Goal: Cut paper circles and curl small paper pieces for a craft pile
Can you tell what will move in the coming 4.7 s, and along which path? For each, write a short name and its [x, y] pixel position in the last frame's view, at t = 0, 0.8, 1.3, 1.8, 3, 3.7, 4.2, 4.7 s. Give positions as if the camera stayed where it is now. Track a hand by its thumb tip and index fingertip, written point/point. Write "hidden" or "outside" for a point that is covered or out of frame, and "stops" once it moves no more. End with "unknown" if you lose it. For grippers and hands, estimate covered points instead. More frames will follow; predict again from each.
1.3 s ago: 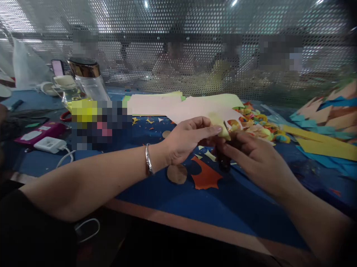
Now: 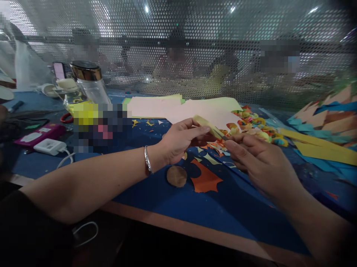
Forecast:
pale yellow paper piece: [208, 126] [208, 128] [209, 130] [210, 134] [214, 138] [216, 140] stops
left hand: [213, 127]/[209, 128] [214, 127]/[209, 132] [218, 131]/[206, 136] [222, 134]/[210, 138] [224, 133]/[207, 138] [223, 138]/[209, 141] [224, 136]/[204, 136] [221, 138]/[207, 138]
right hand: [225, 143]/[224, 148] [225, 144]/[224, 151] [224, 144]/[225, 153] [223, 146]/[223, 153] [224, 146]/[225, 155] stops

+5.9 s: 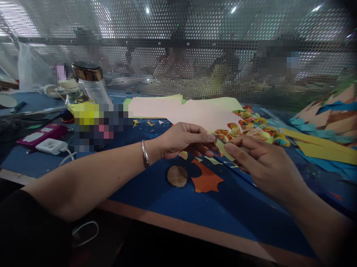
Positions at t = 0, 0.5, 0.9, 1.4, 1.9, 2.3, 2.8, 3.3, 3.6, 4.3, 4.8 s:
dark-handled scissors: [224, 142] [223, 142] [223, 143] [223, 143] [222, 143] [223, 143] [222, 147] [219, 152] [217, 154] [211, 164] [214, 171]
pale yellow paper piece: [222, 148] [222, 149] [222, 153] [222, 154] [223, 156] [220, 149] hidden hidden hidden hidden [164, 123]
thin wooden stick: hidden hidden hidden hidden hidden hidden hidden hidden [181, 134] [184, 115] [199, 130]
left hand: [225, 140]/[210, 144] [223, 142]/[210, 146] [225, 144]/[210, 146] [223, 144]/[211, 146] [223, 145]/[212, 147] [214, 136]/[206, 141] [176, 111]/[174, 117] [176, 131]/[181, 131] [180, 136]/[182, 135] [195, 117]/[192, 116] [212, 133]/[204, 128]

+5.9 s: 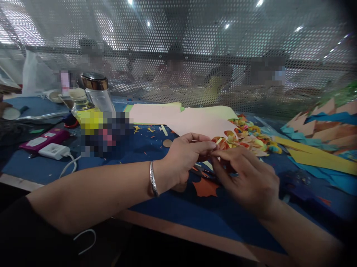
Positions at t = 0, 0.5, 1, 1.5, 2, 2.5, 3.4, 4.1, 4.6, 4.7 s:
thin wooden stick: [202, 142] [204, 137] [206, 140] [208, 142] [209, 144] [212, 147] [214, 151] stops
narrow yellow paper strip: [219, 142] [220, 142] [222, 141] [222, 143] [223, 145] [220, 149] [218, 150] [220, 149] [219, 151] [219, 151]
left hand: [219, 144]/[208, 143] [222, 140]/[213, 137] [221, 146]/[215, 142] [223, 148]/[216, 145] [225, 151]/[217, 147] [229, 158]/[217, 149] [221, 156]/[215, 151] [222, 157]/[216, 152] [220, 162]/[215, 154] [219, 161]/[215, 153]
right hand: [215, 158]/[209, 155] [221, 148]/[222, 150] [220, 148]/[222, 152] [220, 148]/[223, 150] [220, 147]/[221, 154] [219, 148]/[228, 162] stops

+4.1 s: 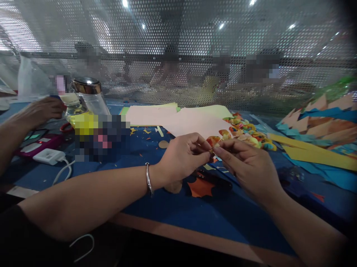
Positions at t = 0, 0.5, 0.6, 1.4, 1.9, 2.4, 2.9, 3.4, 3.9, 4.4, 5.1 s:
thin wooden stick: [207, 151] [205, 151] [205, 151] [204, 147] [193, 137] [194, 137] [193, 138] [192, 138] [190, 135] stops
narrow dark blue paper strip: hidden hidden hidden hidden hidden hidden hidden hidden [218, 143] [202, 144] [202, 133]
left hand: [215, 157]/[209, 152] [213, 161]/[209, 154] [212, 161]/[209, 153] [213, 161]/[208, 149] [205, 144]/[197, 136] [204, 143]/[198, 137] [202, 143]/[197, 138] [202, 143]/[197, 137] [200, 140]/[193, 131] [199, 136]/[189, 128] [197, 136]/[189, 129]
right hand: [212, 147]/[218, 159] [212, 148]/[218, 160] [211, 148]/[218, 160] [211, 150]/[213, 155] [209, 162]/[212, 165] [215, 164]/[216, 166] [216, 166]/[219, 169] [219, 168]/[220, 170] [216, 153]/[222, 156] [203, 151]/[207, 152] [211, 142]/[209, 143]

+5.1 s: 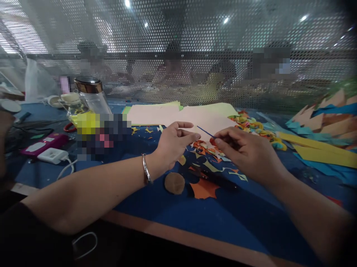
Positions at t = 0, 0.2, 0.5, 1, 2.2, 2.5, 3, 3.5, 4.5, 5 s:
thin wooden stick: [191, 135] [193, 136] [197, 138] [200, 142] [202, 142] [198, 140] [199, 141] [199, 140] [202, 143] [202, 144]
narrow dark blue paper strip: [206, 132] [205, 137] [204, 139] [205, 143] [207, 145] stops
left hand: [201, 135]/[192, 128] [203, 140]/[197, 136] [207, 146]/[202, 142] [205, 133]/[196, 144] [206, 145]/[203, 144] [206, 144]/[204, 139] [205, 145]/[204, 137] [205, 148]/[204, 134] [204, 147]/[204, 146] [204, 149]/[205, 147]
right hand: [215, 141]/[214, 142] [214, 144]/[211, 146] [215, 144]/[211, 148] [212, 148]/[210, 152] [210, 146]/[210, 152] [209, 146]/[209, 152] [210, 147]/[211, 153] stops

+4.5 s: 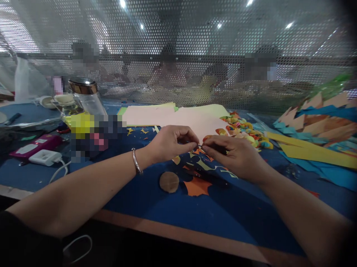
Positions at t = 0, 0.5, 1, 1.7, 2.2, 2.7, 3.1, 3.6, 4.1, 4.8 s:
thin wooden stick: [195, 143] [195, 144] [193, 144] [190, 140] [193, 144] [192, 146] [191, 144] [183, 139] [185, 138] [178, 130]
narrow dark blue paper strip: [200, 145] [200, 146] [200, 148] [199, 148] [198, 149] [198, 150] [198, 150] [197, 150] [199, 148] [196, 139]
left hand: [197, 147]/[197, 146] [197, 149]/[198, 147] [197, 151]/[196, 147] [198, 147]/[196, 143] [194, 151]/[193, 146] [193, 153]/[190, 147] [195, 153]/[190, 144] [194, 149]/[187, 138] [192, 151]/[189, 137] [187, 137]/[180, 125]

